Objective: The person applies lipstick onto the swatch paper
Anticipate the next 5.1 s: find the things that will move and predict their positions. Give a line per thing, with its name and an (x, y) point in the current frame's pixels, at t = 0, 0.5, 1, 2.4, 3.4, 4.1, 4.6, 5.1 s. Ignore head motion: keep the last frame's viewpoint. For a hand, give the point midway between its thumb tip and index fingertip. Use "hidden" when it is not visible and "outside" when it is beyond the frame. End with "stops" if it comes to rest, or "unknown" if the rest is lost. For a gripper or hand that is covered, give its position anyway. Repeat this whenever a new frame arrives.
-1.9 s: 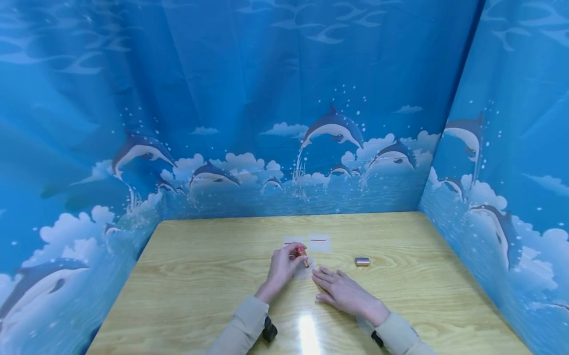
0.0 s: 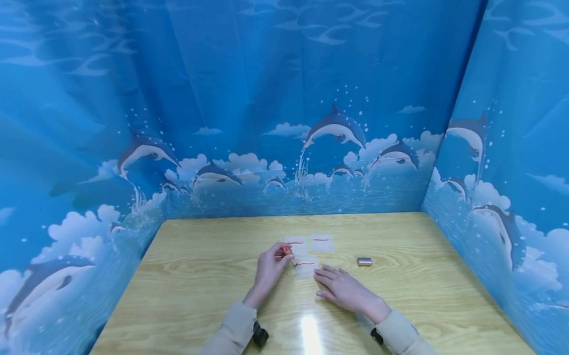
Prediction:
lipstick tube: (289, 255) (283, 253) (277, 254) (279, 252) (292, 251) (300, 254) (304, 258) (305, 266)
left hand: (292, 252) (284, 250) (276, 249) (276, 248) (287, 249) (294, 252) (301, 259) (306, 268)
right hand: (315, 284) (315, 283) (314, 284) (321, 266) (310, 257) (306, 256) (306, 251) (302, 256)

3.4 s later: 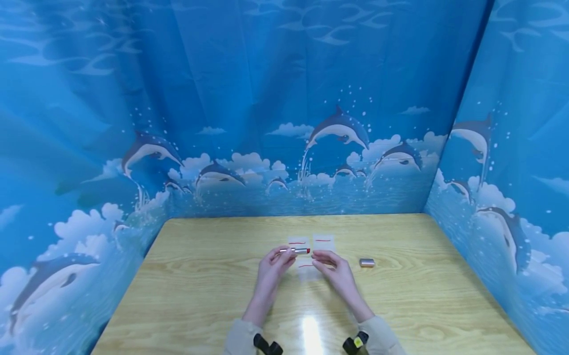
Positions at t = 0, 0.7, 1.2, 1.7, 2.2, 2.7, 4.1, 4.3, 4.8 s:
lipstick tube: (294, 251) (303, 254) (306, 258) (307, 266) stops
left hand: (289, 250) (297, 252) (303, 259) (308, 268) (309, 270) (309, 267) (310, 263) stops

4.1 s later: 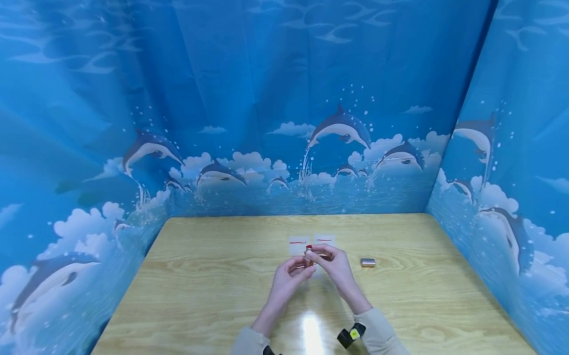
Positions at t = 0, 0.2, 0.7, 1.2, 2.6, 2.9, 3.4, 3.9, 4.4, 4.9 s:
metallic lipstick cap: (368, 262) (368, 262) (368, 262) (368, 262) (368, 262) (368, 262) (368, 262) (368, 261) (362, 256) (348, 252)
right hand: (308, 251) (307, 250) (307, 249) (307, 250) (353, 238) (360, 243) (363, 258) (366, 263) (359, 259) (345, 253)

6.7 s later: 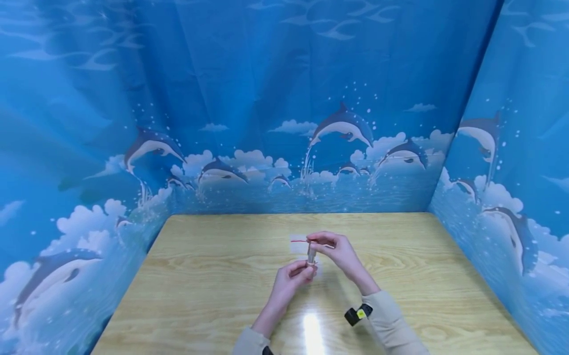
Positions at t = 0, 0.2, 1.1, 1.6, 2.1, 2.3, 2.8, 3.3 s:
lipstick tube: (310, 263) (310, 264) (310, 267) (309, 269) (304, 269) (298, 268) (280, 269) hidden
metallic lipstick cap: (312, 248) (311, 252) (310, 256) (310, 256) (305, 255) (299, 254) (280, 256) hidden
left hand: (313, 266) (312, 265) (312, 265) (312, 265) (305, 264) (297, 262) (279, 264) unknown
right hand: (308, 241) (307, 244) (307, 249) (306, 249) (300, 247) (294, 246) (276, 249) unknown

